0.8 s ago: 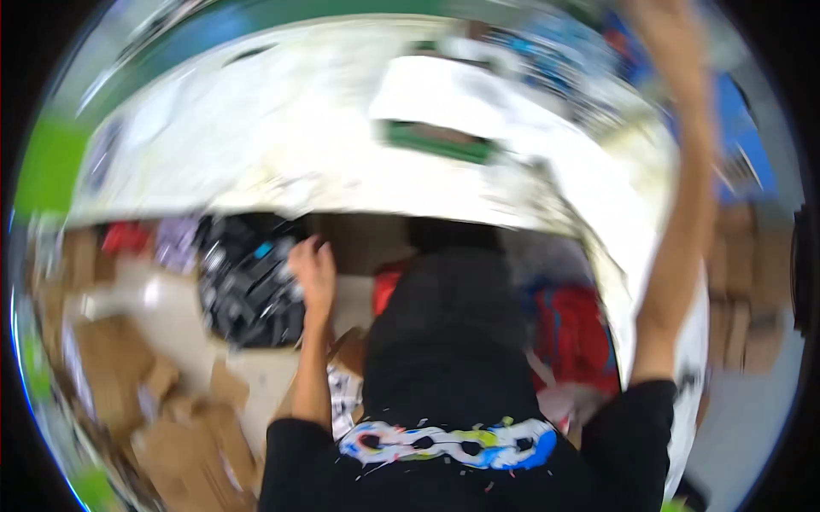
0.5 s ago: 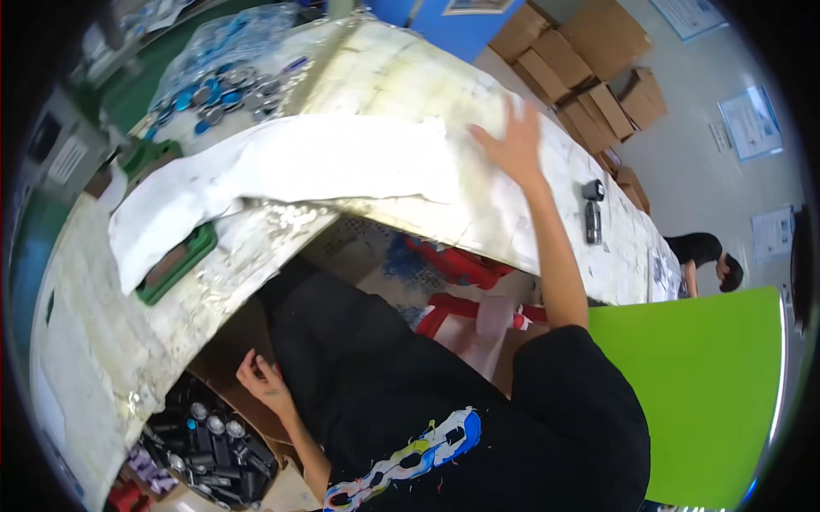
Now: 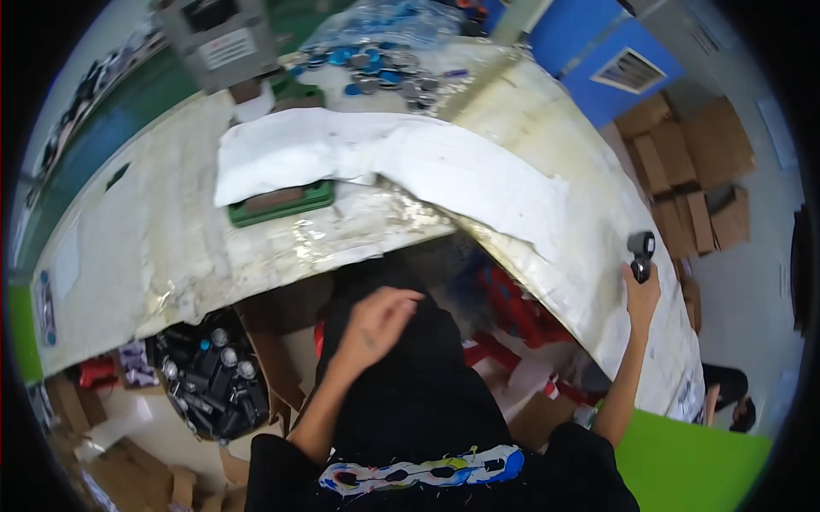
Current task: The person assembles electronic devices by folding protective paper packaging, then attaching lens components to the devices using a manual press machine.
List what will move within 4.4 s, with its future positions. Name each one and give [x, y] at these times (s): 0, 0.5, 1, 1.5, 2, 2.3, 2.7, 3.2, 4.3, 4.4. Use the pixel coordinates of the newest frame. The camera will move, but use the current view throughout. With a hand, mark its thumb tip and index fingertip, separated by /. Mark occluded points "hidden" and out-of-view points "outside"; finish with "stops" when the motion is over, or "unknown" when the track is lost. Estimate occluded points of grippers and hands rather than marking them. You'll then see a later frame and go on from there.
black handheld device with round head: [641, 259] [275, 231] [255, 223] [261, 231] [255, 241] [246, 249] [247, 251] [261, 247] [304, 330] [296, 318]
round blue lens cap: hidden hidden [459, 102] [465, 97] [266, 169] [265, 181] [274, 178] [284, 182] [304, 317] [302, 273]
left hand: [404, 302]/[412, 291] [269, 227]/[305, 192] [255, 228]/[279, 190] [264, 237]/[309, 225] [277, 235]/[315, 215] [280, 234]/[307, 201] [281, 232]/[306, 198] [300, 238]/[310, 205] [296, 347]/[330, 287] [291, 338]/[332, 286]
right hand: [623, 265]/[639, 260] [392, 130]/[400, 122] [457, 93]/[466, 97] [466, 104]/[467, 94] [285, 178]/[272, 157] [282, 188]/[269, 172] [296, 190]/[281, 177] [312, 196]/[296, 184] [289, 322]/[282, 247] [287, 266]/[284, 223]

